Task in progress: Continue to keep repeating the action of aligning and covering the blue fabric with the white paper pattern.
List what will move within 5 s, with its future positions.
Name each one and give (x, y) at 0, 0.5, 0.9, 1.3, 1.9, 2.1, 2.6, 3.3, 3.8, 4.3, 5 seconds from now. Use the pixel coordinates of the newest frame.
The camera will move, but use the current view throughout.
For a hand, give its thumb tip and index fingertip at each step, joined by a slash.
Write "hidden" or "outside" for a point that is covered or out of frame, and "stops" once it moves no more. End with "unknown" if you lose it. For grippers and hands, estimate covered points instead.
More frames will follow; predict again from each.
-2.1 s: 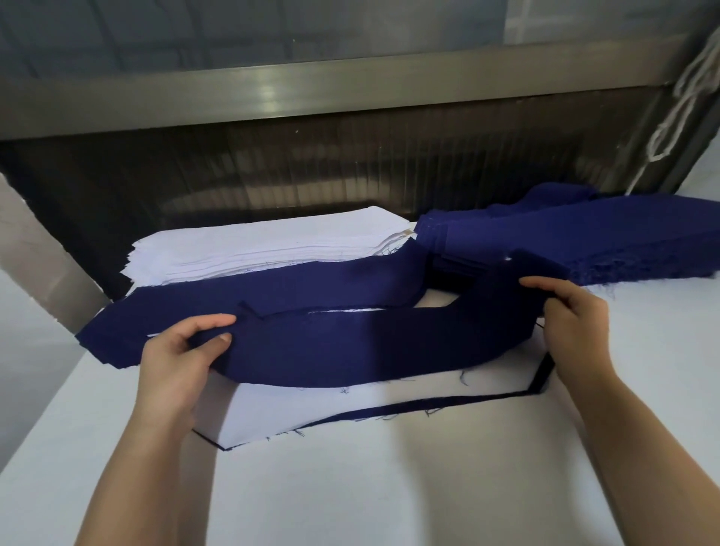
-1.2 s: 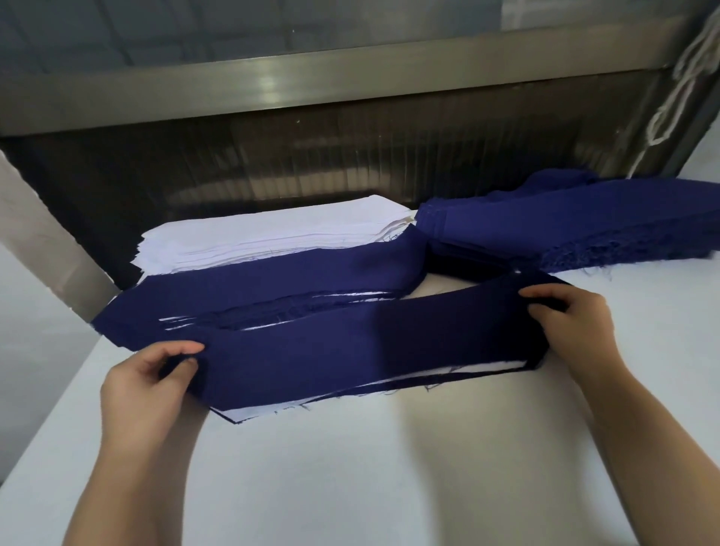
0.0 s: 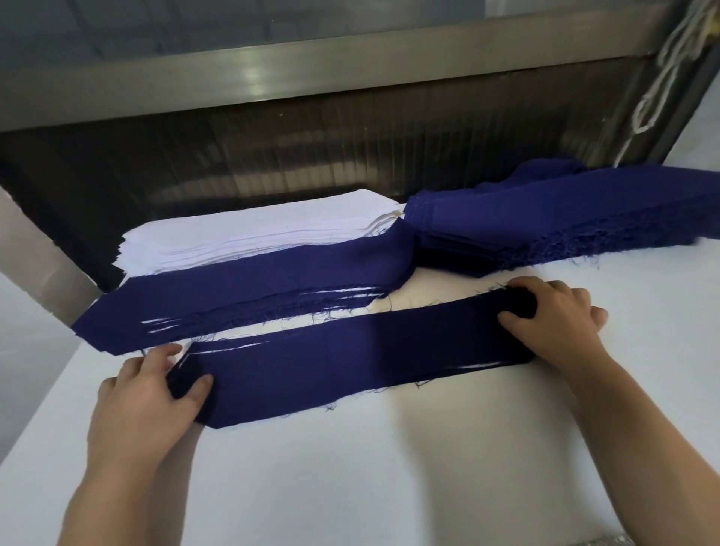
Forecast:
blue fabric piece: (358, 355) (354, 355) (349, 354) (349, 355) (349, 356) (352, 355) (354, 355) (316, 305) (258, 268) (261, 281) (255, 278)
left hand: (203, 380)/(178, 353) (197, 363)/(168, 302) (183, 352)/(135, 311) (173, 343)/(133, 319) (187, 345)/(149, 323) (186, 357)/(137, 322) (187, 367)/(208, 354) (168, 328)/(149, 305) (127, 289)/(97, 270) (147, 303)/(107, 291) (308, 293)/(290, 261)
right hand: (502, 312)/(510, 281) (513, 300)/(497, 254) (527, 301)/(502, 274) (523, 287)/(522, 267) (528, 299)/(525, 276) (520, 300)/(527, 274) (536, 305)/(500, 275) (501, 270)/(487, 264) (420, 240)/(401, 234) (388, 253)/(379, 242) (457, 218)/(459, 211)

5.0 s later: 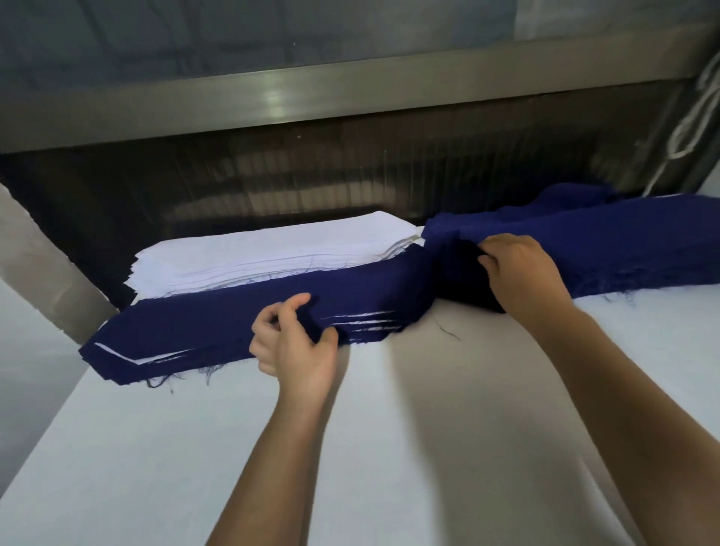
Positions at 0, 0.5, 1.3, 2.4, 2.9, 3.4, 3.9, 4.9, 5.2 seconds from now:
blue fabric piece: (585, 231) (594, 231) (553, 262) (481, 328) (401, 362) (393, 379) (385, 401) stops
left hand: (321, 326)/(303, 292) (327, 335)/(316, 303) (372, 330)/(358, 277) (379, 377)/(374, 384) (328, 377)/(296, 371) (234, 329)/(232, 338) (239, 263)/(225, 257) (214, 271)/(212, 267) (206, 268)/(211, 268)
right hand: (481, 250)/(483, 242) (490, 236)/(501, 255) (407, 306)/(413, 306) (409, 391)/(406, 381) (456, 339)/(466, 346) (446, 327)/(457, 341) (361, 256)/(366, 226) (371, 236)/(365, 253) (364, 220)/(360, 223)

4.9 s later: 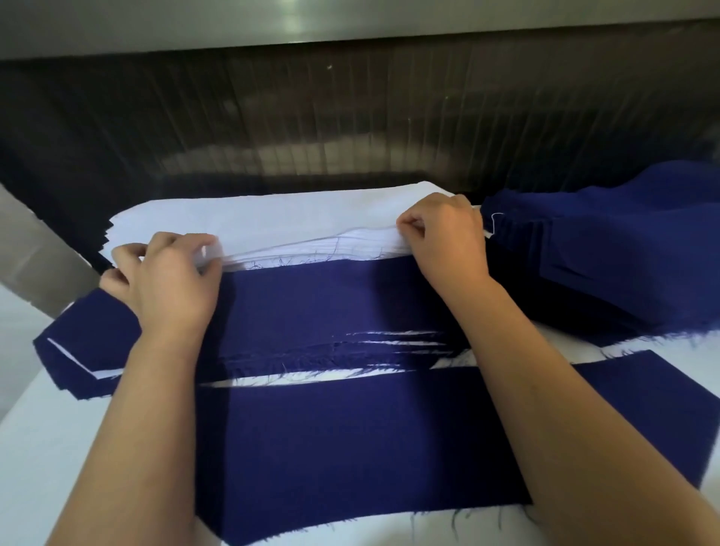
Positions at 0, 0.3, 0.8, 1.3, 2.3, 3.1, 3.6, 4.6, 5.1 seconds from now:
white paper pattern: (292, 218) (294, 218) (321, 297) (401, 431) (442, 450) (433, 438) (431, 442) (432, 440) (427, 438)
left hand: (207, 249)/(207, 241) (197, 244)/(204, 244) (199, 320)/(208, 314) (249, 451)/(254, 465) (218, 447)/(226, 433) (217, 455)/(243, 436) (213, 457)/(242, 437) (180, 439)/(202, 412) (174, 414)/(197, 387)
right hand: (418, 216)/(408, 239) (414, 195)/(407, 199) (451, 285)/(448, 288) (615, 442)/(600, 437) (709, 398)/(663, 400) (681, 405)/(646, 398) (692, 409)/(651, 394) outside/(680, 352) (670, 403)/(622, 379)

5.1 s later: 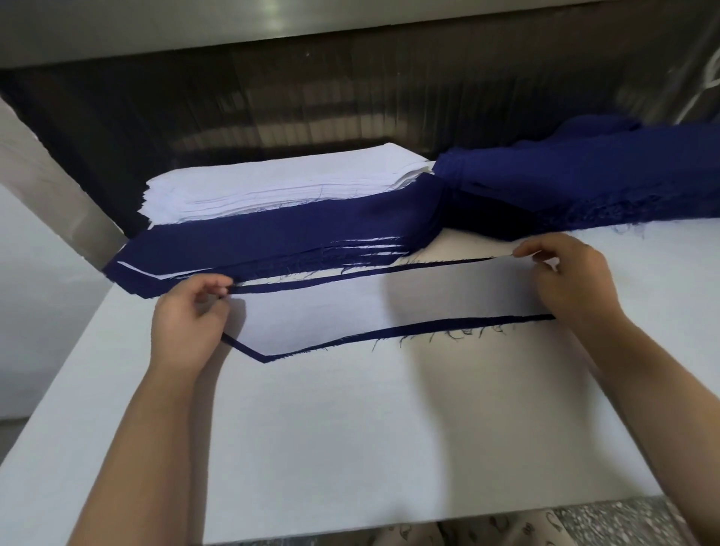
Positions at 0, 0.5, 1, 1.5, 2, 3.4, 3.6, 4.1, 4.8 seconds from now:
white paper pattern: (286, 172) (286, 172) (286, 172) (295, 169) (295, 174) (381, 294) (383, 293) (382, 296) (384, 301)
left hand: (215, 299)/(229, 281) (210, 203)/(213, 191) (254, 195)/(235, 172) (223, 179)/(227, 183) (213, 199)/(213, 198) (209, 306)/(245, 291) (214, 306)/(245, 289) (241, 318)/(245, 286) (250, 327)/(257, 299)
right hand: (546, 264)/(515, 252) (418, 205)/(400, 187) (374, 177)/(371, 152) (387, 162)/(379, 168) (378, 177)/(372, 169) (538, 246)/(509, 243) (534, 260)/(512, 247) (547, 260)/(516, 259) (549, 259)/(521, 259)

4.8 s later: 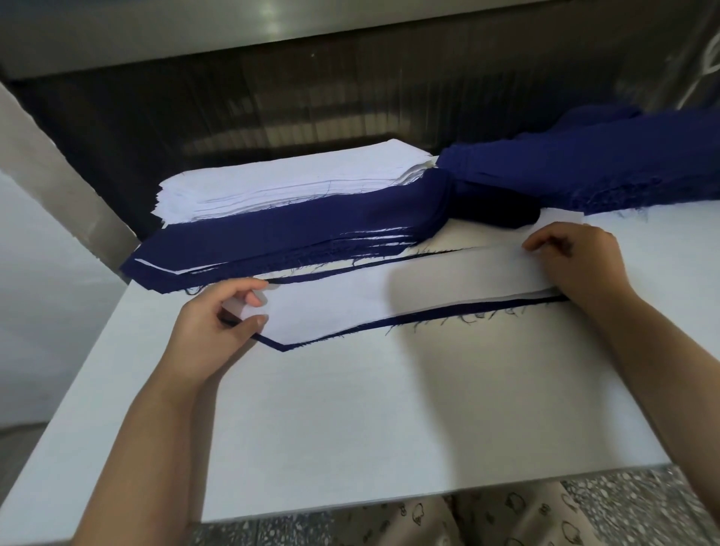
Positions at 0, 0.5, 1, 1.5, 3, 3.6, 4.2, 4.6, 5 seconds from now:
blue fabric piece: hidden hidden hidden (596, 151) (596, 151) (612, 146) (550, 172) (466, 231) (403, 243)
left hand: (264, 317)/(272, 288) (265, 317)/(267, 286) (265, 319)/(272, 289) (229, 293)/(240, 273) (235, 295)/(249, 283) (240, 297)/(253, 286) (260, 286)/(246, 243) (293, 298)/(305, 278) (213, 267)/(254, 268)
right hand: (554, 244)/(526, 244) (546, 246)/(524, 247) (555, 248)/(531, 245) (554, 245)/(531, 243) (508, 167)/(507, 158) (526, 179)/(511, 146) (394, 219)/(380, 217) (336, 307)/(321, 296) (444, 262)/(421, 237)

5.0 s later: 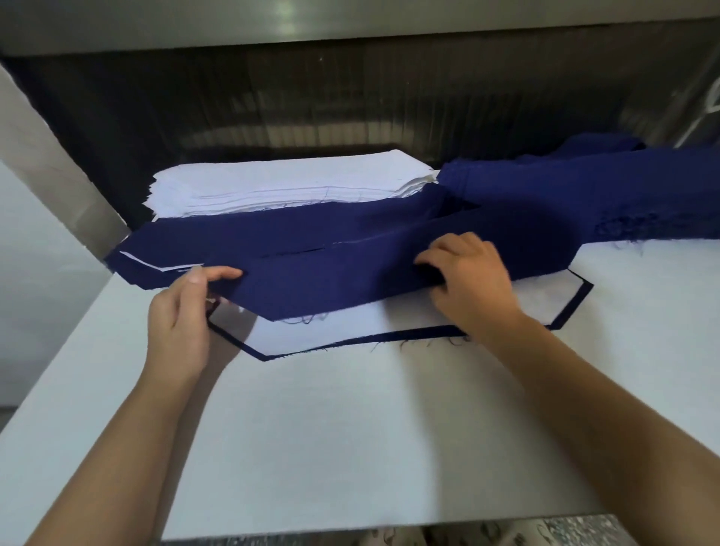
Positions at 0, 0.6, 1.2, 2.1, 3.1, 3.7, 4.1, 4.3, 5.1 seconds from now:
blue fabric piece: (394, 263) (369, 291) (373, 299) (387, 312) stops
left hand: (198, 270)/(241, 273) (204, 289)/(223, 270) (209, 294)/(229, 278) (222, 305)/(243, 291) (231, 309)/(249, 294) (236, 314)/(254, 300) (250, 315)/(244, 293) (252, 319)/(234, 288) (225, 305)/(237, 265)
right hand: (436, 281)/(416, 253) (512, 284)/(489, 274) (551, 276)/(522, 263) (549, 287)/(531, 282) (555, 288)/(540, 287) (559, 291)/(538, 287) (560, 291)/(538, 279) (562, 291)/(539, 277) (565, 283)/(569, 246)

